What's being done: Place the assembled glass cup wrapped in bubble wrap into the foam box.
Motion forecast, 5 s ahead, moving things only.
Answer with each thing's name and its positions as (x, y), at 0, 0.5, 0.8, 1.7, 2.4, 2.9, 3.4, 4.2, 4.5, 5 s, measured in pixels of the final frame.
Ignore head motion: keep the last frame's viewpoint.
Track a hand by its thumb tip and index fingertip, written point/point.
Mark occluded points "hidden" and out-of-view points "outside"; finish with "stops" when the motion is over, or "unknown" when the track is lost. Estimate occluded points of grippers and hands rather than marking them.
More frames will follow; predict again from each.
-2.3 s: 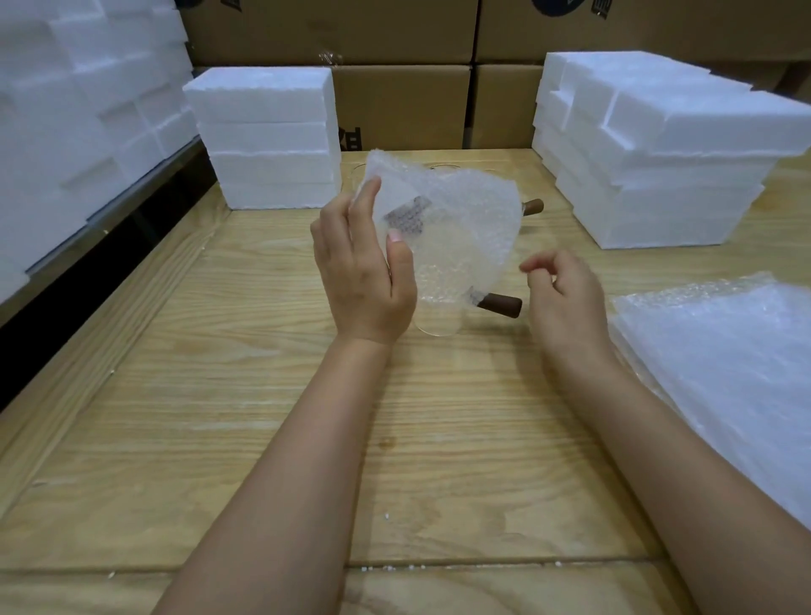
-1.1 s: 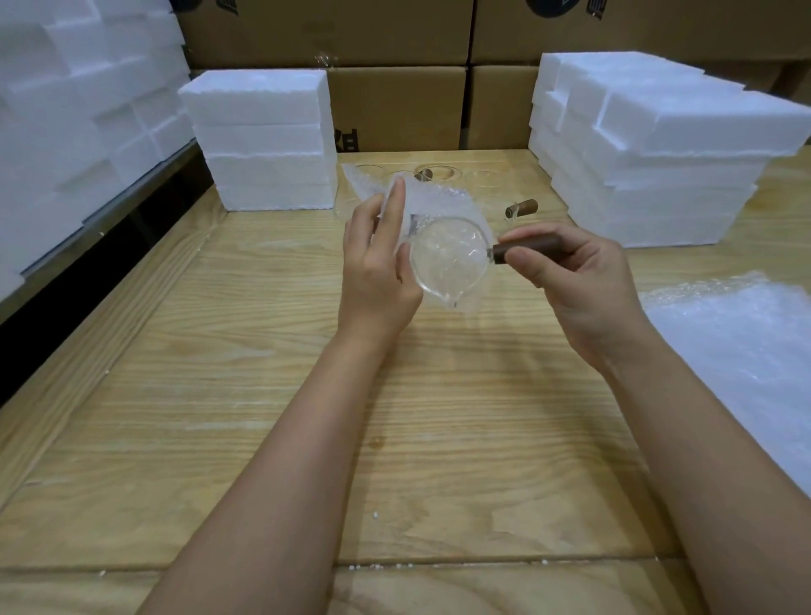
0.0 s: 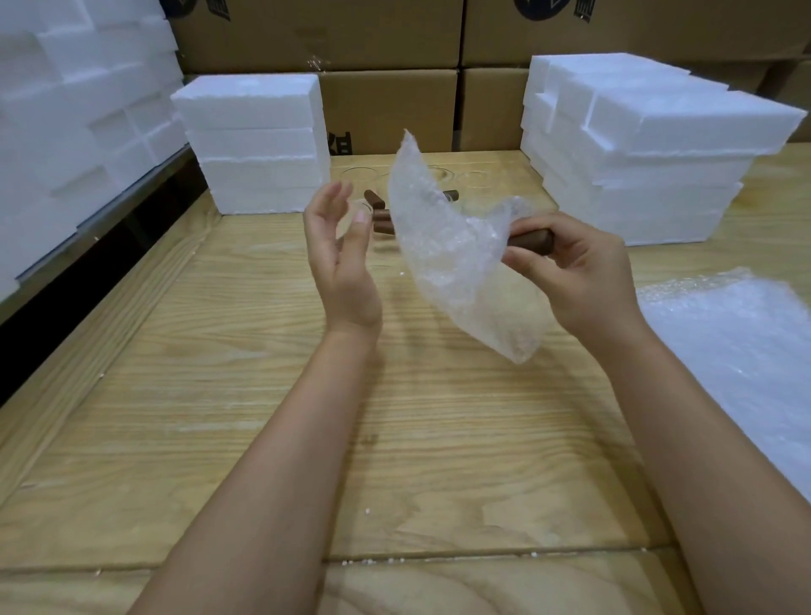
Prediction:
glass cup with wooden handle: (466, 251) (479, 253) (461, 264) (460, 282) (442, 276) (417, 261) (442, 264) (451, 285) (455, 289) (476, 287)
bubble wrap bag: (459, 254) (495, 260) (492, 261) (486, 271) (483, 277) (471, 219) (497, 210) (485, 227) (465, 253) (487, 273)
left hand: (359, 214)/(348, 187) (437, 252)/(440, 244) (467, 267)/(447, 271) (490, 297)/(471, 267) (463, 244)/(434, 226) (414, 241)/(417, 230) (454, 249)/(442, 235) (431, 263)/(440, 260) (441, 273)/(454, 256) (482, 284)/(483, 244)
right hand: (493, 255)/(502, 237) (536, 230)/(527, 230) (511, 241)/(503, 244) (478, 265)/(485, 271) (462, 281)/(473, 259) (625, 191)/(553, 204) (496, 238)/(505, 244) (504, 218)/(507, 232) (461, 261)/(478, 247) (484, 283)/(471, 271)

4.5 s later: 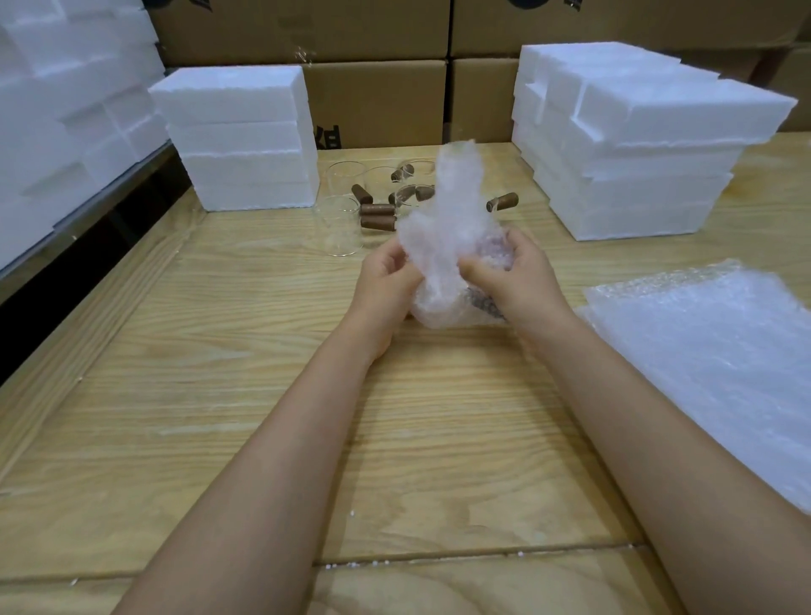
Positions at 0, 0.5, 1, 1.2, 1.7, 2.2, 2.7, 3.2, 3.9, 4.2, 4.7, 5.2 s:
glass cup with wooden handle: (444, 284) (465, 282) (449, 285) (446, 286) (451, 286) (475, 270) (435, 252) (455, 264) (462, 261) stops
bubble wrap bag: (454, 247) (477, 267) (453, 285) (449, 286) (451, 286) (476, 267) (441, 250) (459, 262) (471, 254) stops
left hand: (428, 269)/(440, 251) (468, 279)/(470, 238) (439, 299)/(456, 250) (429, 299)/(455, 254) (428, 289)/(455, 237) (467, 312)/(475, 224) (448, 259)/(418, 236) (431, 276)/(440, 249) (450, 216)/(454, 185) unknown
right hand: (447, 256)/(465, 242) (472, 278)/(459, 266) (453, 234)/(444, 261) (429, 269)/(441, 251) (445, 275)/(445, 234) (484, 275)/(486, 264) (483, 240)/(485, 233) (497, 247)/(495, 243) (702, 107)/(722, 107) unknown

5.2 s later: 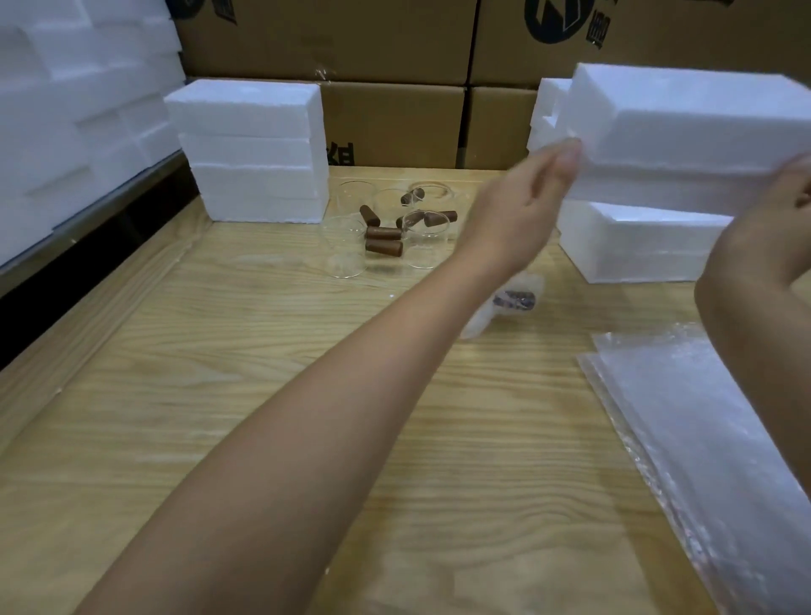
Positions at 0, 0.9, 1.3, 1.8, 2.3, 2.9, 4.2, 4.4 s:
glass cup with wooden handle: (479, 308) (479, 308) (479, 308) (479, 308) (479, 308) (463, 299) (437, 278) (447, 275)
bubble wrap bag: (497, 304) (497, 304) (497, 304) (497, 304) (497, 304) (470, 297) (448, 276) (453, 276)
white foam box base: hidden (242, 291) (246, 290) (405, 408) (463, 424) (443, 417) stops
white foam box lid: hidden (243, 352) (257, 318) stops

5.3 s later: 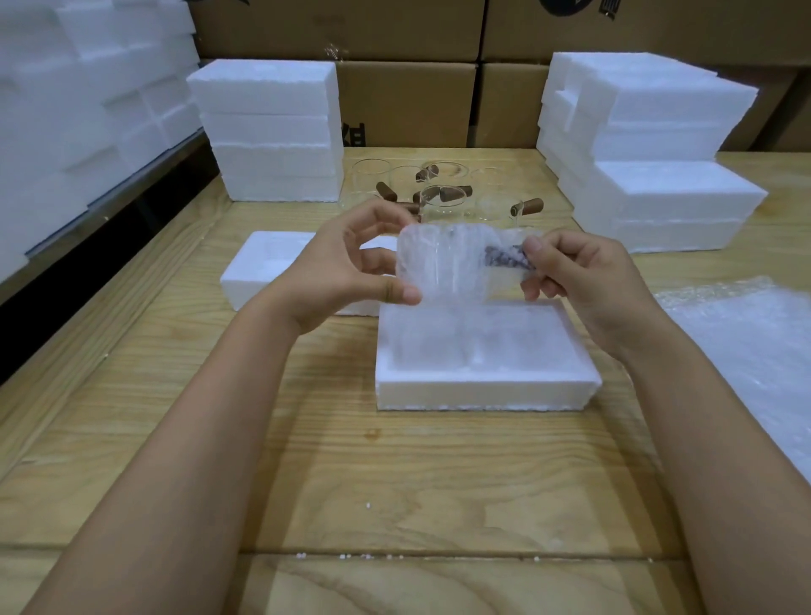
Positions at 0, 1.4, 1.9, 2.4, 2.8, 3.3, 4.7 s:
glass cup with wooden handle: (446, 262) (439, 304) (441, 306) (441, 306) (441, 306) (441, 306) hidden
bubble wrap bag: (456, 260) (450, 300) (454, 304) (454, 304) (454, 304) (454, 304) hidden
white foam box lid: (302, 271) (302, 271) (298, 267) (325, 142) (462, 162) (494, 233) (487, 290)
left hand: (421, 304)/(418, 241) (401, 313)/(437, 273) (331, 296)/(327, 247) (338, 182)/(330, 159) (434, 217)/(434, 179) (407, 208)/(433, 192) (423, 303)/(408, 252)
right hand: (526, 238)/(528, 269) (496, 303)/(517, 306) (554, 234)/(534, 265) (547, 235)/(534, 245) (557, 195)/(556, 163) (584, 237)/(561, 186) (580, 253)/(566, 279)

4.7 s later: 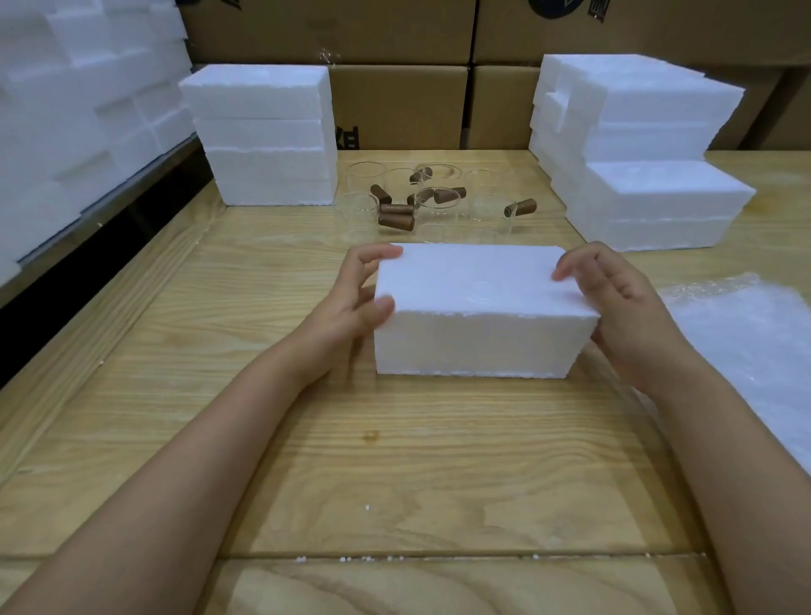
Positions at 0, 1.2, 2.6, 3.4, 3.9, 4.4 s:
white foam box base: (476, 356) (452, 320) (258, 223) (262, 216) stops
white foam box lid: (482, 290) (457, 263) (253, 183) (258, 176) stops
left hand: (418, 305)/(403, 254) (376, 304)/(387, 227) (209, 181)/(196, 160) (265, 195)/(270, 186) (389, 257)/(403, 253) (402, 266)/(411, 260)
right hand: (572, 252)/(560, 279) (519, 320)/(517, 245) (281, 247)/(295, 180) (357, 257)/(341, 262) (490, 244)/(498, 226) (487, 222)/(489, 223)

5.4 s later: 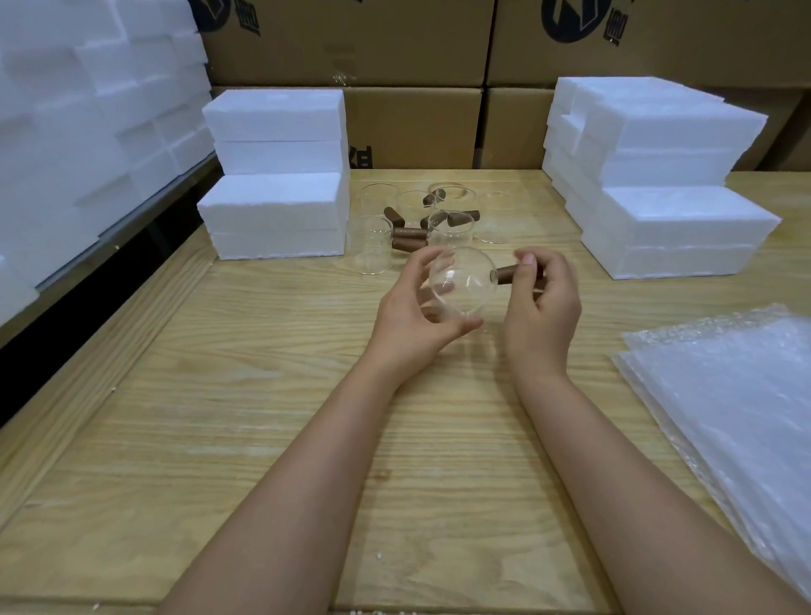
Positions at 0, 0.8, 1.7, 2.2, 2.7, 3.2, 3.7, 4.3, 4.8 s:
glass cup with wooden handle: (464, 280) (471, 300) (441, 290) (455, 298) (449, 287) (442, 279) (447, 264) (445, 274) (455, 286)
left hand: (483, 321)/(455, 251) (460, 325)/(472, 263) (457, 324)/(445, 256) (449, 323)/(465, 259) (445, 320)/(450, 257) (458, 322)/(439, 256) (483, 324)/(416, 214) (479, 303)/(442, 234) (464, 311)/(456, 247)
right hand: (528, 257)/(514, 250) (438, 274)/(493, 273) (465, 280)/(489, 277) (456, 259)/(498, 284) (424, 314)/(480, 269) (487, 278)/(492, 259) (501, 251)/(498, 267) (496, 249)/(487, 276) (463, 248)/(475, 281)

